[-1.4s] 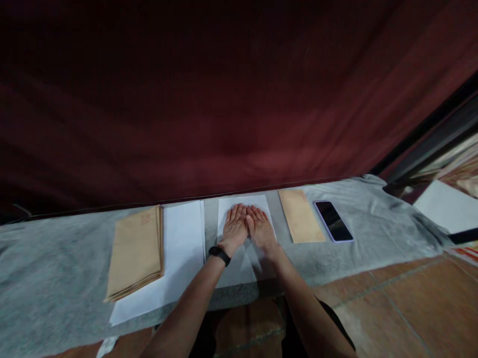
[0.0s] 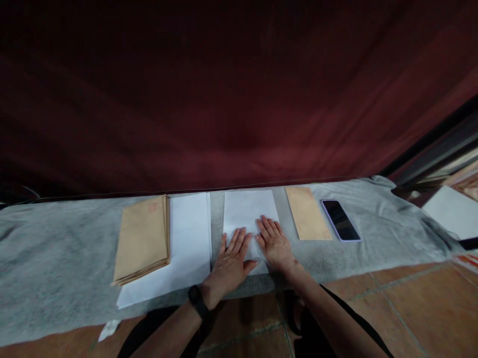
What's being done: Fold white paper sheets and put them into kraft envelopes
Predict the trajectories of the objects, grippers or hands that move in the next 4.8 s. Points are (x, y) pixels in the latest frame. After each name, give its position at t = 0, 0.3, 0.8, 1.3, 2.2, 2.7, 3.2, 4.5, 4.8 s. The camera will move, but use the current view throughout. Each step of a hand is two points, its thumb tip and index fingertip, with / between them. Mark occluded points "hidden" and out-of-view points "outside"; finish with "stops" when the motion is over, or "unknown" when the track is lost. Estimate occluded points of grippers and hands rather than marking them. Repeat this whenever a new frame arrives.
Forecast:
white paper sheet: (252, 227) (252, 228) (251, 228) (252, 227) (255, 237) (257, 233) (256, 226) (256, 221) (256, 221)
left hand: (255, 264)/(252, 239) (247, 281)/(255, 255) (240, 270)/(253, 257) (242, 268)/(255, 256) (224, 268)/(238, 259) (232, 251)/(232, 252) (231, 228)/(226, 237) (232, 216)/(228, 217) (231, 216)/(227, 215)
right hand: (258, 238)/(258, 222) (269, 240)/(268, 225) (283, 242)/(271, 230) (276, 283)/(264, 256) (290, 265)/(284, 266) (286, 248)/(282, 250) (282, 231)/(285, 239) (259, 221)/(260, 209) (252, 225)/(255, 212)

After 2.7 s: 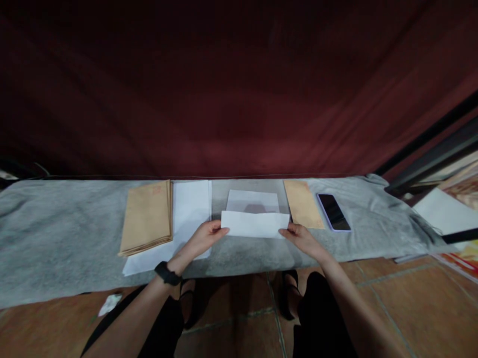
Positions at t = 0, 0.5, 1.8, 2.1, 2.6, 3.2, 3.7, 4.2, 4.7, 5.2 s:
white paper sheet: (255, 217) (254, 212) (254, 208) stops
left hand: (230, 231)/(231, 233) (230, 212)/(225, 220) (231, 202)/(228, 203) (231, 202)/(227, 202) (253, 211)/(251, 199) (240, 208)/(233, 197) (247, 211)/(248, 199) (241, 207)/(237, 195) (237, 206)/(231, 194) (248, 215)/(248, 202)
right hand: (281, 231)/(277, 235) (278, 218)/(281, 226) (256, 208)/(258, 198) (250, 212)/(254, 201) (254, 212)/(254, 201) (270, 207)/(276, 199) (248, 207)/(248, 198) (257, 206)/(262, 195) (268, 208)/(273, 198) (251, 215)/(254, 203)

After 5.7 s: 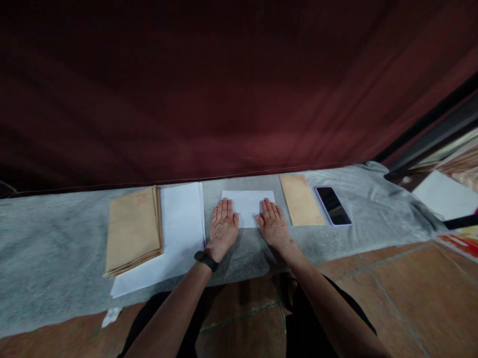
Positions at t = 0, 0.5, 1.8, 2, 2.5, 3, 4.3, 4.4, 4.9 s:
white paper sheet: (249, 209) (248, 209) (247, 208) (247, 208) (248, 207) (247, 208) (247, 198) (247, 201) (242, 217)
left hand: (235, 217)/(229, 203) (248, 237)/(248, 219) (238, 211)/(237, 197) (233, 207)/(230, 195) (239, 207)/(238, 194) (226, 206)/(221, 195) (235, 207)/(229, 196) (232, 209)/(227, 197) (223, 220)/(227, 202)
right hand: (258, 218)/(262, 203) (251, 234)/(252, 216) (250, 208)/(256, 196) (257, 203)/(264, 193) (242, 202)/(244, 193) (256, 204)/(265, 193) (264, 200)/(265, 197) (264, 202)/(266, 198) (261, 211)/(259, 199)

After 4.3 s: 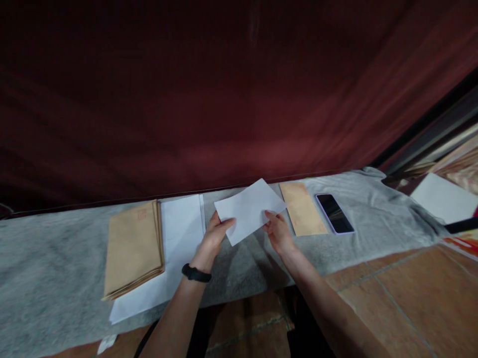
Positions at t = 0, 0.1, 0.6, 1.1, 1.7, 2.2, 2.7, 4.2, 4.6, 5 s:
white paper sheet: (249, 210) (249, 213) (244, 230) stops
left hand: (237, 220)/(231, 208) (235, 222)/(229, 209) (226, 233)/(228, 214) unknown
right hand: (267, 211)/(267, 208) (266, 213)/(268, 209) (264, 222)/(261, 210) (243, 237)/(242, 222) (249, 238)/(244, 222) (262, 233)/(264, 217) (248, 255)/(247, 236) (254, 224)/(261, 209) (261, 226)/(268, 211) (254, 246)/(255, 228)

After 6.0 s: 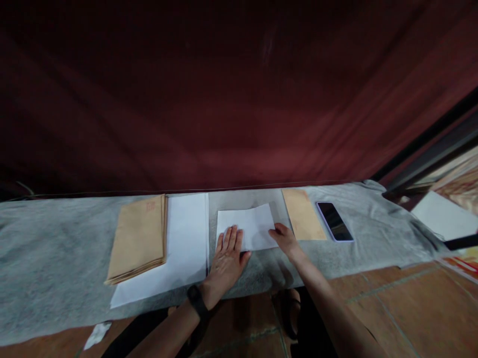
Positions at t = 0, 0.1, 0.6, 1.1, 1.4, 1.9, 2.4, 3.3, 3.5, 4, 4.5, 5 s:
white paper sheet: (246, 229) (247, 229) (258, 212) (246, 230) (246, 237) (242, 242) (244, 245) (244, 238) (244, 236) (243, 230) stops
left hand: (247, 253)/(242, 232) (248, 252)/(243, 232) (236, 228)/(228, 212) (228, 224)/(227, 218) (231, 239)/(223, 220) (253, 249)/(257, 234) (243, 248)/(245, 231) (231, 246)/(230, 247) (230, 238)/(229, 235) (227, 235)/(228, 223) (226, 229)/(225, 218) (226, 230)/(227, 219)
right hand: (269, 232)/(269, 236) (266, 233)/(264, 234) (277, 221)/(274, 218) (267, 247)/(253, 240) (273, 260)/(257, 249) (268, 263)/(250, 255) (259, 269)/(249, 264) (264, 244)/(262, 249) (264, 240)/(264, 246) (260, 230)/(262, 231) (259, 225)/(263, 222) (244, 237)/(244, 222)

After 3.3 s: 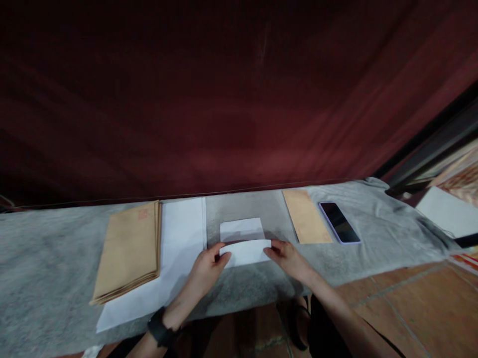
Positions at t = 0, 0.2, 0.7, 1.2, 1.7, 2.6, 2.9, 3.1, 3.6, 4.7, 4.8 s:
left hand: (231, 254)/(230, 255) (230, 246)/(228, 242) (227, 242)/(227, 228) (225, 236)/(224, 223) (225, 236)/(226, 224) (251, 246)/(244, 228) (243, 244)/(235, 227) (243, 245)/(234, 226) (246, 245)/(234, 226) (232, 241)/(230, 230) (232, 243)/(228, 228)
right hand: (266, 250)/(265, 256) (266, 246)/(266, 252) (262, 235)/(264, 236) (261, 229)/(264, 226) (245, 243)/(244, 227) (248, 244)/(245, 227) (254, 238)/(254, 222) (259, 236)/(259, 221) (262, 233)/(261, 230) (263, 236)/(261, 237) (264, 237)/(263, 236)

